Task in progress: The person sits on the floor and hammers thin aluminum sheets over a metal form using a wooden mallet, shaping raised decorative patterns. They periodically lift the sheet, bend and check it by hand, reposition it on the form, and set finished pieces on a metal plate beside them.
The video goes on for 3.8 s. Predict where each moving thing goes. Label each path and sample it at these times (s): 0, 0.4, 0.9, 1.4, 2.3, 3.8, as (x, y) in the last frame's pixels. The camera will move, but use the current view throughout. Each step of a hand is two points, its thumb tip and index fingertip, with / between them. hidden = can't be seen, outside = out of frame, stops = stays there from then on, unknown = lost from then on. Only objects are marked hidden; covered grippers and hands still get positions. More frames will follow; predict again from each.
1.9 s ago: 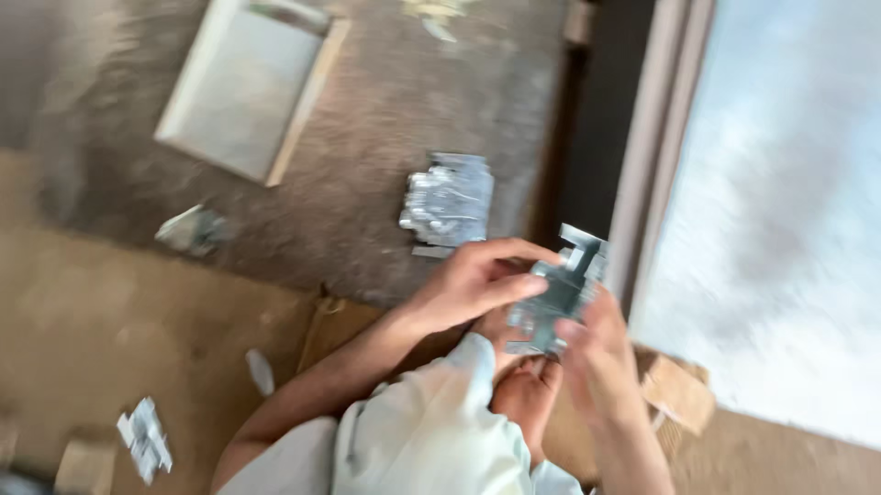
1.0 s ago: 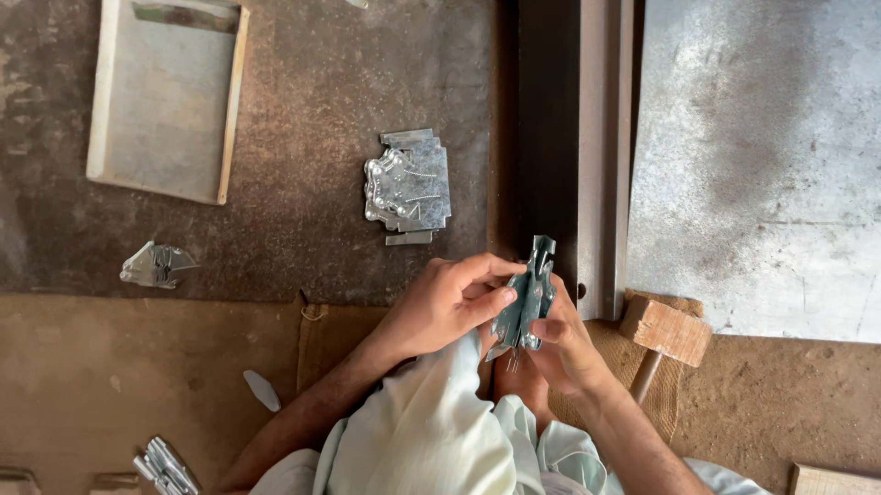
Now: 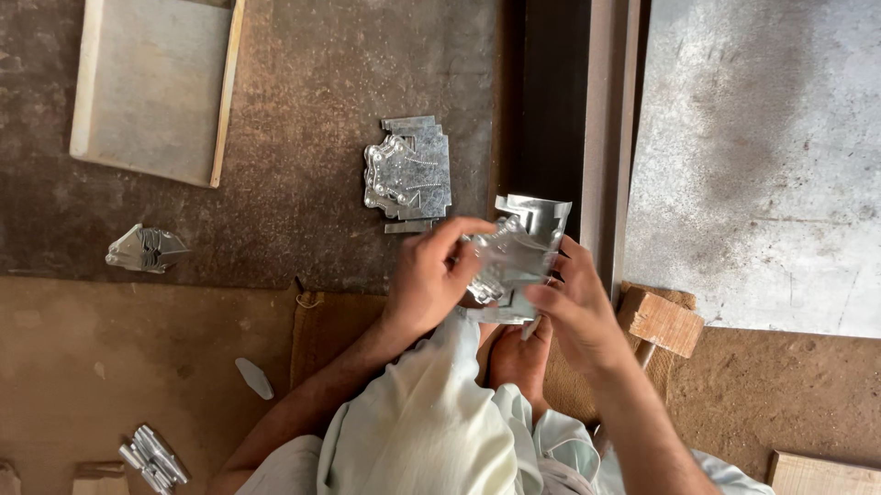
bunch of embossed aluminum sheets: (519, 258) (536, 267) (529, 263) (519, 253) (776, 237) (810, 201)
bunch of embossed aluminum sheets: (409, 173) (409, 173) (409, 173) (409, 173) (409, 173) (542, 216)
left hand: (481, 254)/(486, 229) (503, 274)/(504, 252) (505, 281)/(496, 222) (476, 259)/(459, 215) (456, 185)/(382, 164) (559, 262)/(547, 183)
right hand: (528, 294)/(551, 235) (508, 297)/(564, 244) (502, 302)/(554, 237) (526, 300)/(573, 238) (814, 282)/(806, 277) (579, 239)/(583, 220)

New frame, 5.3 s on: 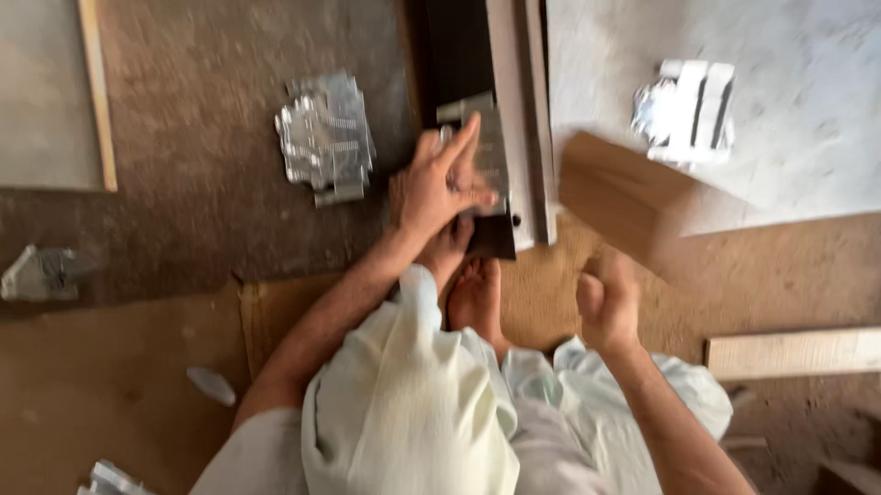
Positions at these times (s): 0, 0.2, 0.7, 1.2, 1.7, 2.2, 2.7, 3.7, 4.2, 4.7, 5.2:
wooden mallet: (633, 203) (652, 165) (566, 89) (678, 190) (720, 157) (645, 71) (575, 149) (592, 179) (612, 128) (641, 111) (678, 116)
bunch of embossed aluminum sheets: (469, 151) (473, 158) (475, 147) (477, 152) (482, 150) (480, 136) (477, 123) (470, 130) (473, 124) stops
left hand: (496, 203)/(476, 115) (493, 205)/(475, 120) (493, 196)/(473, 110) (492, 201)/(474, 113) (491, 198)/(480, 107) (490, 181)/(475, 87) (493, 175)/(476, 78) (486, 180)/(468, 92) (488, 175)/(475, 81) (487, 176)/(473, 83) (487, 168)/(476, 74)
right hand: (595, 276)/(594, 280) (614, 254)/(597, 265) (578, 219)/(586, 228) (603, 247)/(587, 277) (636, 245)/(609, 256) (611, 197)/(587, 215) (579, 233)/(561, 255) (578, 283)/(573, 292) (591, 245)/(585, 255) (579, 203)/(580, 219) (614, 234)/(593, 246)

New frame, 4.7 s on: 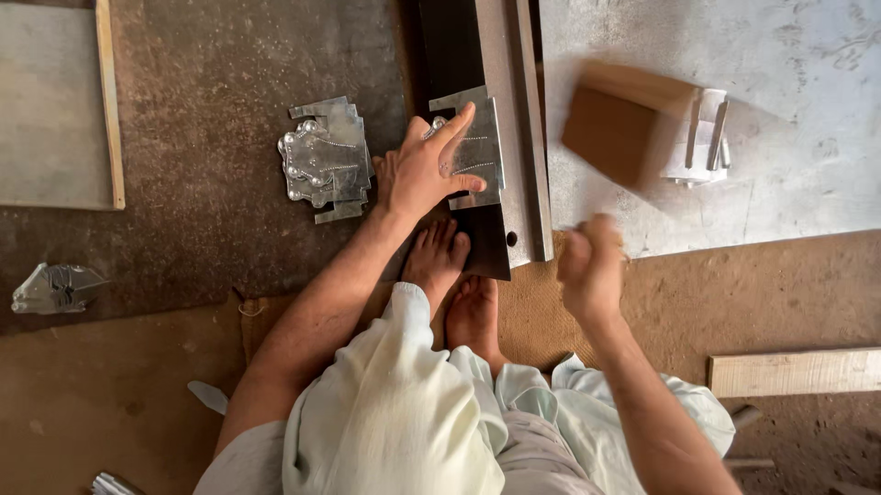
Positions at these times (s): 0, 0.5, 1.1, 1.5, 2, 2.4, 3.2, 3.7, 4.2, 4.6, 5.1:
wooden mallet: (629, 135) (671, 139) (644, 86) (816, 114) (824, 219) (790, 198) (617, 204) (647, 176) (549, 132) (591, 254) (591, 254)
bunch of embossed aluminum sheets: (467, 148) (470, 146) (470, 145) (472, 167) (474, 157) (473, 154) (471, 159) (471, 158) (470, 155) (476, 162) (531, 230)
left hand: (481, 196)/(466, 107) (481, 188)/(469, 99) (483, 195)/(476, 105) (491, 191)/(478, 117) (491, 182)/(479, 109) (492, 180)/(478, 106) (473, 184)/(464, 121) (475, 181)/(467, 117) (476, 179)/(471, 109) (455, 159)/(452, 125) (523, 245)/(544, 209)
right hand: (568, 224)/(571, 239) (605, 254)/(586, 266) (598, 223)/(582, 238) (692, 269)/(639, 281) (689, 265)/(635, 268) (641, 263)/(602, 278) (598, 263)/(604, 285) (594, 260)/(610, 252) (558, 237)/(552, 254) (582, 341)/(597, 337) (523, 267)/(537, 201)

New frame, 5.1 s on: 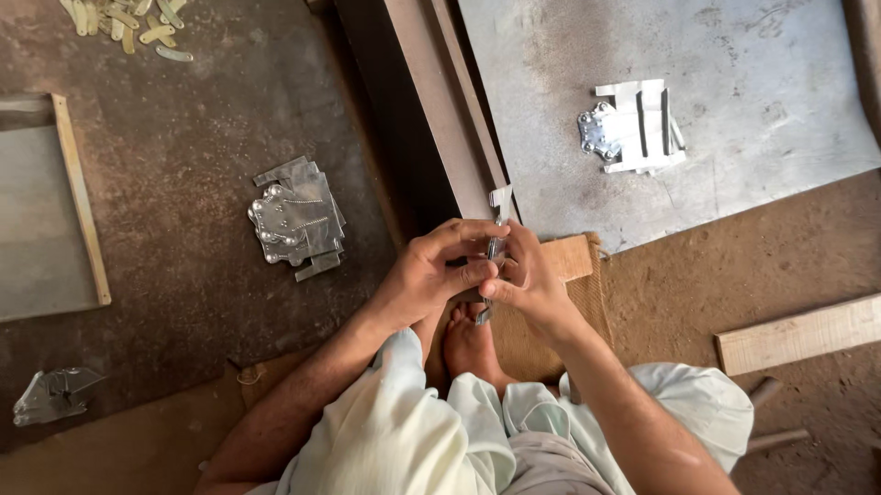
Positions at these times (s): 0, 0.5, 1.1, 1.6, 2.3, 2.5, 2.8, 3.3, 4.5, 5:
bunch of embossed aluminum sheets: (494, 253) (486, 265) (482, 267) (488, 261) (483, 260) (482, 262) (480, 267) (493, 266) (504, 272) (508, 275)
left hand: (487, 269)/(500, 231) (481, 280)/(492, 246) (457, 262)/(468, 236) (452, 273)/(456, 250) (464, 270)/(459, 249) (465, 272)/(460, 239) (466, 274)/(469, 254) (482, 293)/(479, 266) (484, 303)/(479, 244) (484, 304)/(457, 281)
right hand: (492, 290)/(500, 221) (484, 297)/(479, 236) (509, 284)/(478, 245) (465, 293)/(512, 232) (469, 296)/(515, 230) (475, 298)/(511, 233) (487, 297)/(509, 237) (498, 283)/(517, 237) (501, 288)/(531, 234) (493, 305)/(530, 236)

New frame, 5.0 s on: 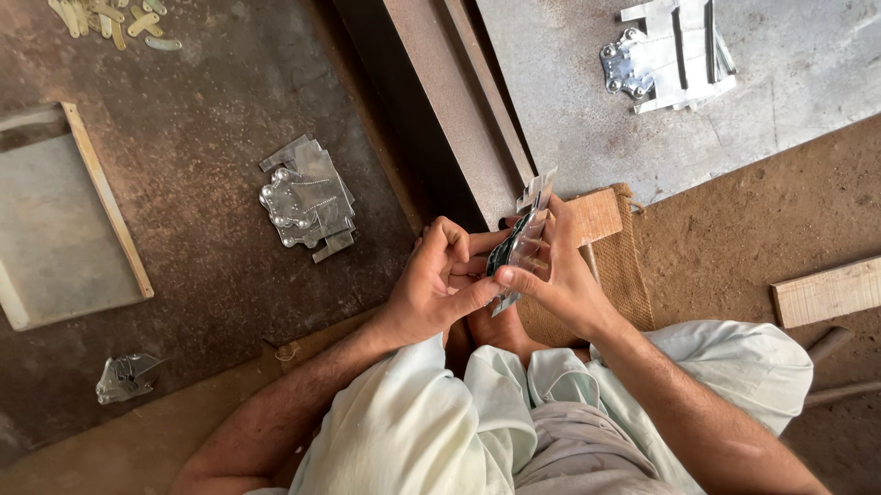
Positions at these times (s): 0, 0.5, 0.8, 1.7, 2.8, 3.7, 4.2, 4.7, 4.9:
bunch of embossed aluminum sheets: (520, 243) (512, 250) (495, 225) (642, 87) (713, 48) stops
bunch of embossed aluminum sheets: (308, 197) (308, 197) (308, 197) (308, 197) (303, 187) (435, 183) stops
left hand: (493, 279)/(463, 256) (474, 269)/(452, 236) (451, 254)/(445, 203) (443, 212)/(439, 194) (315, 179)/(284, 185) (446, 188)/(380, 153) (470, 220)/(417, 136) stops
right hand: (505, 277)/(545, 195) (534, 282)/(550, 190) (532, 273)/(560, 194) (655, 119)/(650, 122) (638, 183)/(640, 177) (471, 183)/(468, 154) (465, 183)/(461, 157) (576, 253)/(603, 228) (572, 296)/(578, 296)

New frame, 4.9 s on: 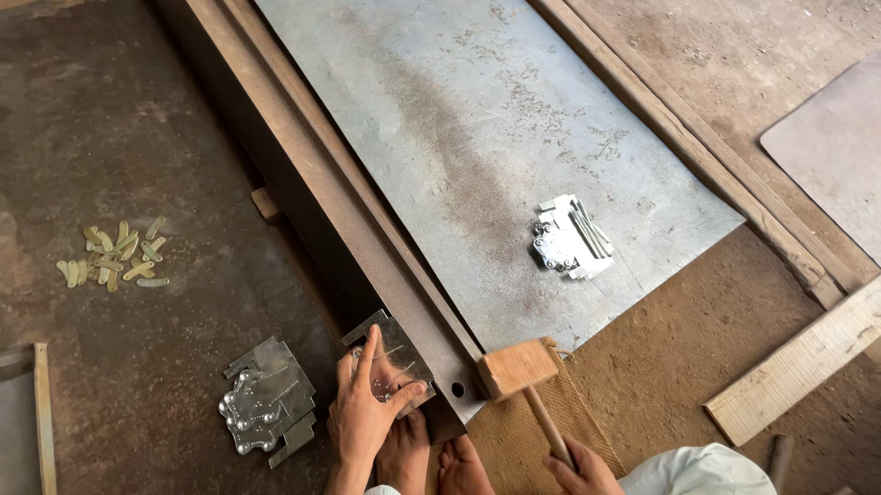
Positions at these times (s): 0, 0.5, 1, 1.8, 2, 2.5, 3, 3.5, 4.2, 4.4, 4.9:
wooden mallet: (519, 373) (469, 340) (493, 327) (462, 318) (520, 311) (501, 273) (498, 295) (462, 300) (557, 261) (486, 291) (454, 290)
right hand: (540, 460)/(546, 460) (517, 434)/(510, 424) (550, 427)/(535, 416) (523, 403)/(532, 407) (517, 381)/(530, 408) (508, 360)/(513, 382) (534, 384)/(533, 399) (504, 372)/(509, 386) (535, 347)/(525, 373) (525, 367)/(521, 395) (492, 355)/(502, 383)

